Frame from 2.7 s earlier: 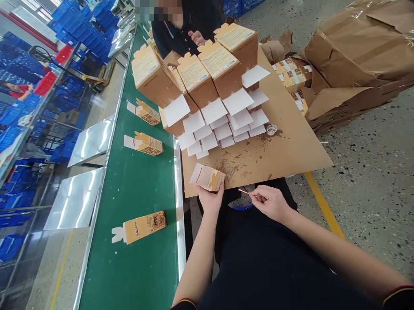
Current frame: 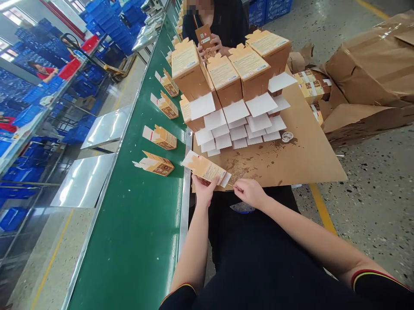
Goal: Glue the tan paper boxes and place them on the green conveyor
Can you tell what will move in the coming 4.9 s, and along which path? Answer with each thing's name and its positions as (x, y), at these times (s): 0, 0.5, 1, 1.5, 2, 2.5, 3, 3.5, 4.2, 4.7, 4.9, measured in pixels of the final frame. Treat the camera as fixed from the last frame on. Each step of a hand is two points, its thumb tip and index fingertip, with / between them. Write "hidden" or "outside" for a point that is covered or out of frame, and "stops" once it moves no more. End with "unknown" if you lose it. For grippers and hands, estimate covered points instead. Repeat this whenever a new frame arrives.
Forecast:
thin glue stick: (232, 186) (250, 194) (255, 190) (267, 181) (290, 155) (293, 138) (234, 182) (245, 191) (255, 189) (277, 181) (275, 181)
tan paper box: (206, 170) (214, 175) (146, 197) (156, 141) stops
tan paper box: hidden hidden (181, 98) (181, 98) (171, 96) (198, 169) (206, 172) (214, 176) (149, 191) (160, 134) (160, 134)
left hand: (219, 176)/(202, 169) (225, 181)/(208, 175) (166, 191)/(143, 201) (127, 160)/(122, 158) (168, 97)/(172, 100) (205, 174)/(196, 163) (217, 180)/(202, 170) (225, 186)/(213, 177) (167, 188)/(148, 191) (140, 187)/(124, 189) (147, 123)/(143, 121)
right hand: (236, 187)/(238, 194) (254, 193)/(257, 203) (260, 192)/(261, 200) (271, 183)/(272, 190) (292, 159)/(291, 163) (291, 138)/(297, 145) (237, 185)/(239, 192) (251, 194)/(253, 203) (258, 191)/(259, 197) (281, 183)/(283, 189) (279, 183)/(280, 189)

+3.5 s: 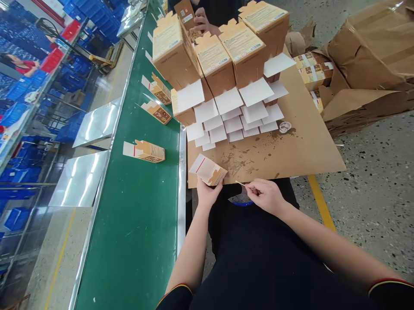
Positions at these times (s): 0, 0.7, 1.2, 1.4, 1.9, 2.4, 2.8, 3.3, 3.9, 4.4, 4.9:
thin glue stick: (242, 184) (252, 182) (274, 173) (272, 173) (283, 170) (285, 148) (289, 128) (255, 159) (241, 179) (244, 185) (263, 176)
tan paper box: (210, 171) (143, 189) (143, 129) stops
tan paper box: (182, 108) (182, 108) (182, 108) (182, 108) (170, 122) (200, 164) (200, 164) (202, 162) (211, 166) (216, 163) (142, 194)
left hand: (222, 180)/(210, 171) (164, 184)/(144, 188) (133, 186)/(115, 189) (133, 117)/(129, 115) (166, 124)/(168, 122) (205, 169)/(196, 161) (208, 168)/(196, 163) (212, 167)/(200, 161) (225, 175)/(204, 165) (228, 175)/(212, 166) (167, 188)/(144, 194)
right hand: (247, 187)/(250, 196) (255, 184)/(256, 190) (278, 175)/(280, 181) (276, 176)/(277, 181) (286, 173)/(286, 178) (287, 150)/(289, 155) (285, 126)/(296, 133) (260, 159)/(261, 164) (246, 181)/(250, 190) (249, 186)/(253, 195) (267, 178)/(269, 185)

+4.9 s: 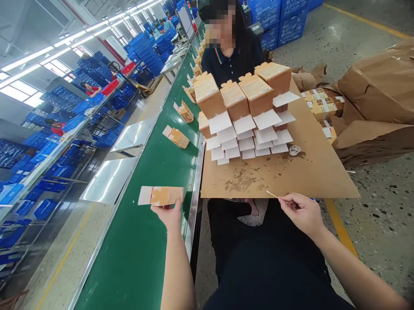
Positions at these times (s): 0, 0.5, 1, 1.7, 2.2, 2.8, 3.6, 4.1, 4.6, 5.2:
thin glue stick: (273, 195) (287, 194) (286, 191) (301, 151) (248, 188) (236, 195) (277, 192) (328, 157) (303, 152) (302, 152)
tan paper box: (164, 195) (174, 168) stops
tan paper box: (210, 96) (210, 96) (210, 96) (208, 181) (212, 177) (213, 178) (170, 187) (178, 133) stops
tan paper box: hidden hidden hidden hidden hidden (199, 112) (199, 112) (199, 112) (206, 141) (216, 176)
left hand: (181, 196)/(160, 199) (153, 199)/(126, 204) (211, 83)/(205, 87) (214, 184)/(202, 173) (222, 183)/(210, 175) (225, 185)/(211, 177) (186, 186)/(162, 187) (144, 172)/(136, 169) unknown
right hand: (277, 197)/(280, 205) (290, 195)/(292, 202) (292, 195)/(292, 202) (296, 147)/(305, 156) (254, 190)/(254, 196) (241, 197)/(244, 206) (281, 194)/(282, 201) (332, 163)/(332, 163) (307, 156)/(307, 159) (298, 159)/(298, 162)

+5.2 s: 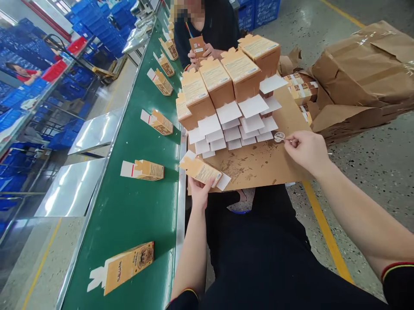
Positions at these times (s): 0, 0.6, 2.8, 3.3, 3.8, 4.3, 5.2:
thin glue stick: (285, 139) (230, 188) (284, 171) (283, 137) (234, 176) (228, 182) (250, 194)
tan paper box: (202, 171) (206, 172) (162, 103) stops
tan paper box: hidden hidden (172, 96) (189, 176) (200, 171) (203, 172) (180, 181)
left hand: (213, 177)/(198, 169) (221, 180)/(202, 173) (163, 100)/(164, 102) (201, 180)/(187, 165) (216, 178)/(199, 170) (218, 179)/(199, 170) (197, 182)/(176, 181)
right hand: (281, 145)/(281, 149) (233, 189)/(236, 197) (290, 174)/(289, 179) (278, 133)/(288, 141) (241, 178)/(243, 185) (231, 185)/(235, 192) (254, 194)/(255, 202)

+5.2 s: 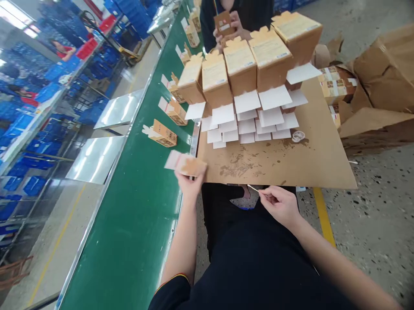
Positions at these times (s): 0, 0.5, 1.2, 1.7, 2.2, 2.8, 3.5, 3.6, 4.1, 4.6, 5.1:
thin glue stick: (254, 189) (281, 180) (285, 177) (302, 138) (291, 144) (232, 180) (250, 189) (259, 185) (292, 179) (290, 176) (305, 138)
tan paper box: (188, 164) (176, 72) stops
tan paper box: (192, 80) (192, 80) (184, 80) (198, 161) (206, 158) (210, 158) (211, 161) (170, 166) (151, 150) stops
tan paper box: hidden hidden hidden hidden hidden hidden hidden hidden (190, 88) (184, 114) (177, 142)
left hand: (204, 170)/(184, 166) (152, 171)/(128, 176) (182, 82)/(183, 84) (203, 168)/(196, 156) (216, 166)/(204, 160) (223, 170)/(206, 163) (223, 171)/(204, 163) (193, 170)/(172, 167) (139, 183)/(117, 190) unknown
right hand: (259, 191)/(259, 199) (284, 182)/(283, 189) (292, 182)/(289, 186) (303, 141)/(307, 148) (289, 150)/(289, 155) (236, 183)/(239, 191) (255, 190)/(256, 199) (263, 187)/(263, 195) (296, 182)/(295, 187) (296, 180)/(294, 186) (303, 138)/(310, 148)

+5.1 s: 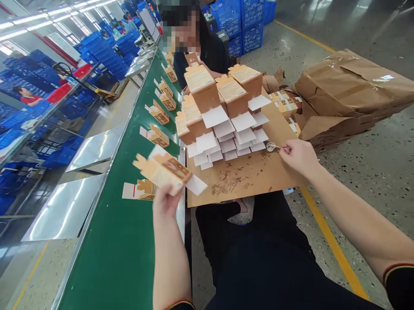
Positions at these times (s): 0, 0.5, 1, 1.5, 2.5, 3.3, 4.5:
thin glue stick: (278, 147) (258, 166) (227, 197) (251, 199) (264, 183) (276, 147) (243, 203)
tan paper box: (166, 171) (201, 184) (202, 182) (210, 186) (130, 205) stops
tan paper box: hidden hidden hidden (176, 117) (176, 117) (190, 180) (212, 189)
left hand: (172, 181)/(168, 167) (211, 187)/(195, 182) (216, 188)/(196, 184) (222, 192)/(207, 184) (137, 131)/(141, 130) (198, 186)/(188, 175) (226, 197)/(207, 190)
right hand: (276, 147)/(284, 155) (261, 169)/(261, 172) (231, 198)/(236, 206) (255, 200)/(257, 209) (270, 185)/(271, 191) (274, 145)/(281, 152) (248, 204)/(251, 214)

